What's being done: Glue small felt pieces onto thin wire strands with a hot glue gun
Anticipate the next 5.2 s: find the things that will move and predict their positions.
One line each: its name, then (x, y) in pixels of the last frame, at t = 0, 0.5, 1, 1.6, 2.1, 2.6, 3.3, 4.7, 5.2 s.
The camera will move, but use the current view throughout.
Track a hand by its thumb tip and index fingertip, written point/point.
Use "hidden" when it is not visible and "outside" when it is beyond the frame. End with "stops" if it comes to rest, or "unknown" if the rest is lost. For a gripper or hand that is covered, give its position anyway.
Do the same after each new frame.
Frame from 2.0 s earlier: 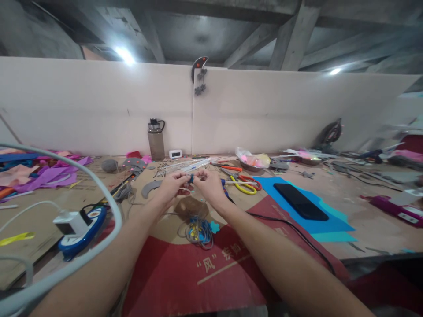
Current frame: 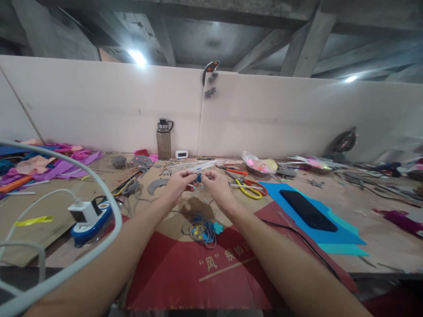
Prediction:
small blue felt piece on thin grey strand: (199, 178) (198, 180) (185, 171) (147, 153) (191, 173) (194, 171) (201, 174) (183, 167) (181, 168)
blue hot glue gun: (227, 185) (227, 185) (227, 185) (227, 185) (227, 185) (227, 185) hidden (216, 179) (211, 162)
left hand: (199, 175)/(198, 177) (201, 178)/(198, 178) (187, 169)/(184, 171) (146, 151)/(145, 151) (189, 169)/(189, 170) (195, 173)/(193, 173) (202, 176)/(201, 174) (183, 167)/(179, 167) (182, 167)/(179, 169)
right hand: (201, 176)/(202, 178) (201, 178)/(201, 179) (199, 177)/(197, 178) (192, 196)/(192, 197) (199, 180)/(196, 183) (199, 173)/(199, 170) (204, 173)/(203, 174) (216, 187)/(219, 187) (207, 171)/(210, 166)

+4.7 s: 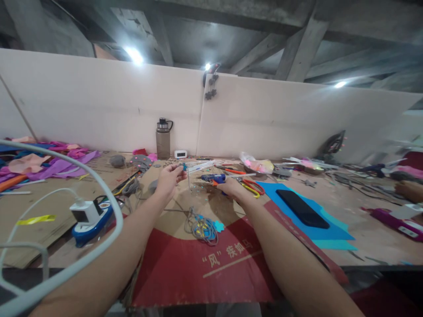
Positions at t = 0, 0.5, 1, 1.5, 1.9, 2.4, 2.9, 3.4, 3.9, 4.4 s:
small blue felt piece on thin grey strand: (184, 166) (183, 168) (183, 169) (183, 169) (183, 169) (184, 169) (184, 169) (182, 168) (186, 168) (196, 172)
blue hot glue gun: (217, 179) (214, 162) (206, 166) (206, 167) (206, 167) (207, 166) (207, 166) (213, 163) (218, 179) (226, 183)
left hand: (185, 167)/(181, 167) (184, 167)/(181, 169) (184, 167)/(180, 169) (184, 167)/(180, 169) (184, 167)/(180, 169) (184, 167)/(181, 169) (185, 167)/(181, 170) (183, 167)/(178, 169) (187, 168)/(182, 170) (196, 173)/(193, 173)
right hand: (216, 186)/(220, 187) (210, 171)/(211, 166) (205, 177)/(204, 168) (205, 178)/(204, 165) (206, 177)/(204, 165) (205, 178)/(204, 164) (206, 177)/(204, 164) (209, 173)/(209, 164) (216, 181)/(221, 182) (200, 179)/(203, 173)

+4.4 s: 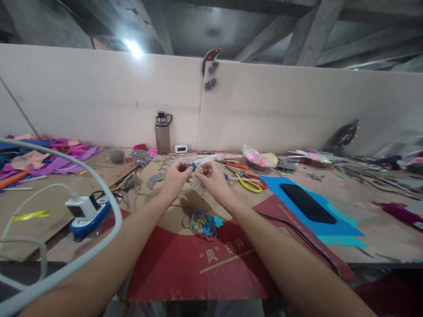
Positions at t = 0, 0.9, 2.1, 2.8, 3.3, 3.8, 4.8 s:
small blue felt piece on thin grey strand: (194, 166) (198, 170) (199, 171) stops
left hand: (193, 167)/(190, 167) (199, 172)/(197, 170) (199, 172)/(198, 169) (202, 175)/(202, 173) (204, 174)/(204, 173) (204, 176)/(204, 176) (203, 172)/(202, 171)
right hand: (197, 173)/(201, 167) (205, 166)/(206, 175) (205, 167)/(206, 174) (205, 166)/(206, 177) (205, 165)/(206, 178) (203, 166)/(206, 181) (205, 169)/(203, 169)

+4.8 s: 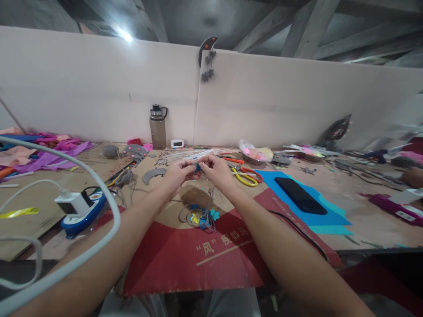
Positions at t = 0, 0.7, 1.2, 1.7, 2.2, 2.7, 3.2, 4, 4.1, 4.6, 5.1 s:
small blue felt piece on thin grey strand: (198, 167) (197, 169) (195, 167) (195, 169) (168, 157) (130, 145) (140, 143) (198, 158) (198, 160) (195, 162) (170, 150)
left hand: (199, 167)/(198, 166) (199, 167)/(198, 168) (196, 166)/(195, 166) (196, 167)/(195, 168) (169, 154)/(166, 155) (129, 143)/(128, 146) (138, 142)/(137, 145) (187, 151)/(194, 159) (182, 149)/(191, 159) (194, 162)/(193, 162) (170, 150)/(168, 151)
right hand: (201, 164)/(199, 164) (199, 166)/(198, 167) (200, 165)/(198, 164) (198, 166)/(197, 164) (195, 167)/(192, 170) (240, 150)/(230, 152) (211, 187)/(208, 188) (202, 157)/(204, 165) (202, 158)/(204, 166) (199, 161)/(197, 167) (196, 173)/(195, 181)

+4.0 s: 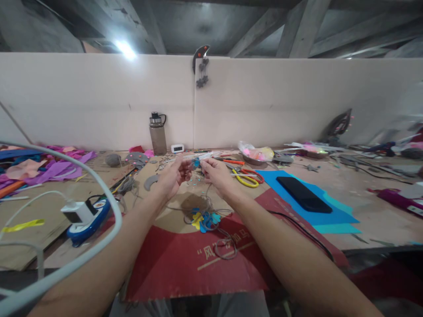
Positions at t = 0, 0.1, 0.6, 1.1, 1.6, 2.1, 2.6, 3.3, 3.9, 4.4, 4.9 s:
small blue felt piece on thin grey strand: (196, 163) (196, 164) (194, 167) (170, 156) (168, 152) (171, 159) (174, 160) (175, 161) (175, 162) (175, 162) (169, 158)
blue hot glue gun: hidden hidden hidden hidden (212, 175) (210, 152) (198, 158) (196, 160) (196, 161) (196, 161) (201, 158)
left hand: (185, 156)/(192, 164) (181, 155)/(189, 163) (192, 166)/(192, 166) (169, 156)/(167, 157) (165, 152)/(164, 152) (171, 157)/(171, 160) (172, 158)/(172, 161) (174, 158)/(174, 161) (175, 158)/(174, 161) (174, 158)/(174, 161) (167, 157)/(166, 159)
right hand: (200, 162)/(202, 169) (200, 163)/(203, 170) (198, 165)/(196, 171) (195, 177)/(195, 185) (215, 183)/(217, 183) (208, 166)/(208, 157) (197, 171)/(196, 166) (196, 172)/(195, 167) (196, 172)/(194, 167) (196, 173)/(194, 167) (199, 168)/(199, 164)

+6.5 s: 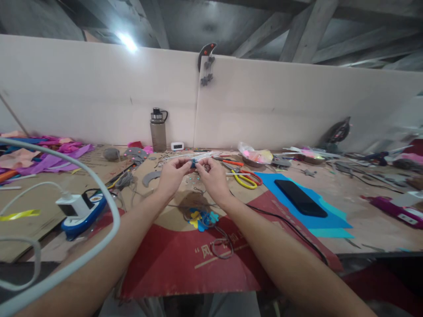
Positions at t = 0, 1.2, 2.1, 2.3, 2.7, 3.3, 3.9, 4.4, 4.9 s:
small blue felt piece on thin grey strand: (194, 165) (194, 169) (194, 169) (197, 167) (201, 168) (196, 174) (183, 163) (186, 162) (186, 163)
left hand: (194, 162)/(193, 161) (196, 167)/(194, 168) (196, 167)/(194, 169) (191, 159)/(194, 168) (185, 162)/(185, 172) (198, 169)/(195, 172) (184, 159)/(182, 163) (188, 161)/(186, 162) (187, 163)/(185, 165)
right hand: (199, 164)/(198, 166) (197, 168)/(197, 168) (197, 169)/(197, 168) (202, 167)/(202, 168) (205, 167)/(213, 169) (198, 170)/(200, 171) (195, 172)/(192, 168) (195, 174)/(190, 173) (192, 175)/(196, 169)

